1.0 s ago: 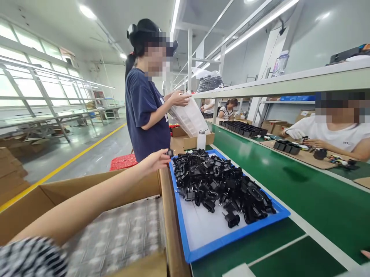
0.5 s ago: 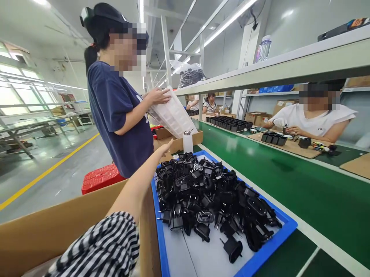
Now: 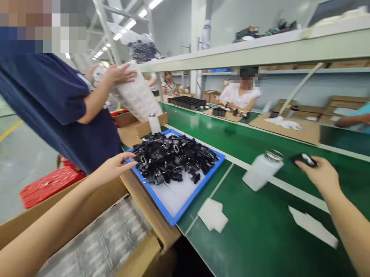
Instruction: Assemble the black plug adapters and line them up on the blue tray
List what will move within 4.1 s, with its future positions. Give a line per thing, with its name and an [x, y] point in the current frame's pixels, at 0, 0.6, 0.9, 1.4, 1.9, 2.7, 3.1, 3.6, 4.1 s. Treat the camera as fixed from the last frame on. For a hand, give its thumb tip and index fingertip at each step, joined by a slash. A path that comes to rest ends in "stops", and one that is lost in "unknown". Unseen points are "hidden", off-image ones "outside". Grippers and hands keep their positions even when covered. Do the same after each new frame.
black adapter housing: [304, 160] [233, 251] [231, 251] [226, 242] [219, 224] [227, 224] [226, 226] [229, 229] [229, 229]
white wiping cloth: [213, 215] [213, 215] [213, 215] [210, 210] [226, 224] [246, 222] [238, 228] [249, 232] [249, 232]
left hand: [139, 162]/[138, 157] [202, 221]/[208, 218] [208, 215]/[212, 206] [230, 253]/[221, 232] [223, 230]/[219, 221] [230, 235]/[221, 222] [230, 235]/[222, 224] [195, 212]/[190, 196] [163, 187]/[166, 183]
right hand: [301, 155]/[306, 156] outside/[228, 248] [248, 242]/[236, 226] [210, 222]/[206, 212] [223, 217]/[227, 222] [242, 210]/[247, 218] [234, 214]/[241, 224] [248, 205]/[252, 216] [257, 209]/[256, 219]

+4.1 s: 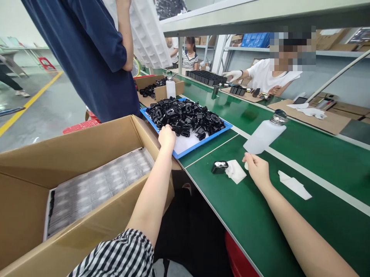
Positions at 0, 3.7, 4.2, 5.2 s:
black adapter housing: [220, 167] [226, 160] [221, 159] [335, 196]
left hand: [172, 131]/[175, 129] [220, 165]/[217, 158] [219, 164]/[219, 156] [214, 166]/[215, 159]
right hand: [246, 154]/[243, 163] [225, 162]/[221, 160] [226, 164]/[226, 163] [324, 211]/[336, 183]

